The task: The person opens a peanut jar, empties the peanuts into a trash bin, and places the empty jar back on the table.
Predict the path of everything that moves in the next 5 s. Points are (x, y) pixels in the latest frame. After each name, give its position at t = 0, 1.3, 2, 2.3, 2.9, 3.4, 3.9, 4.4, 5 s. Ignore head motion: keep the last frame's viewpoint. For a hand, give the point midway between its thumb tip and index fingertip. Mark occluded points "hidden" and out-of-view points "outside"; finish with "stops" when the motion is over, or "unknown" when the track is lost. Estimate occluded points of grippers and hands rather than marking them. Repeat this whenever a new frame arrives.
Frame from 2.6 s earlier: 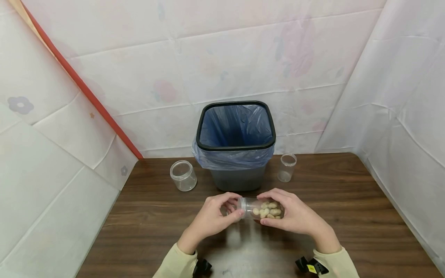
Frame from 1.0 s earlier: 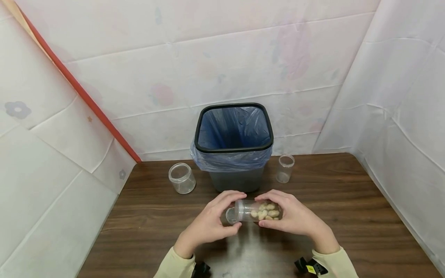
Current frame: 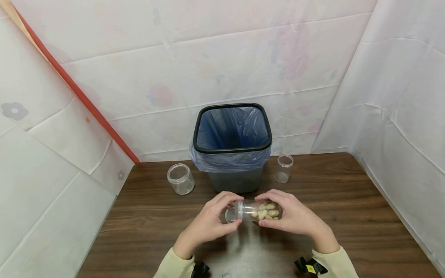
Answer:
left hand: (236, 212) (236, 207) (234, 205) (234, 205) (234, 202) (237, 207) stops

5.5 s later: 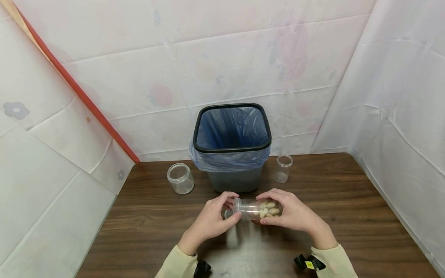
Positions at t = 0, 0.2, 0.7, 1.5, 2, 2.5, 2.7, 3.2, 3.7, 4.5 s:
clear plastic peanut jar: (260, 208) (260, 208) (262, 208) (265, 205) (267, 205) (272, 202) (277, 199) (297, 180) (305, 142) (294, 121)
clear plastic jar lid: (237, 208) (236, 208) (229, 203) (206, 211) (206, 216) stops
peanuts in shells: (268, 209) (268, 209) (271, 208) (274, 206) (276, 206) (280, 203) (284, 202) (305, 183) (312, 146) (299, 123)
left hand: (234, 207) (234, 207) (227, 202) (203, 212) (203, 218) (205, 213) (203, 205) (188, 171) (187, 130) (206, 130)
right hand: (253, 212) (253, 212) (255, 210) (259, 208) (261, 208) (266, 205) (271, 202) (293, 182) (301, 145) (287, 121)

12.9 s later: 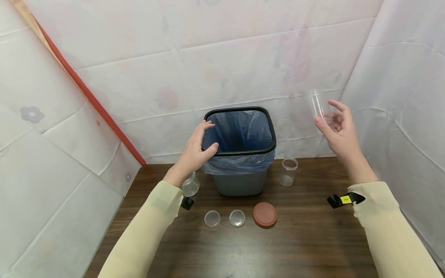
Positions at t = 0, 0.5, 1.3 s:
clear plastic peanut jar: (323, 110) (336, 131) (323, 165)
right hand: (317, 110) (328, 132) (317, 164)

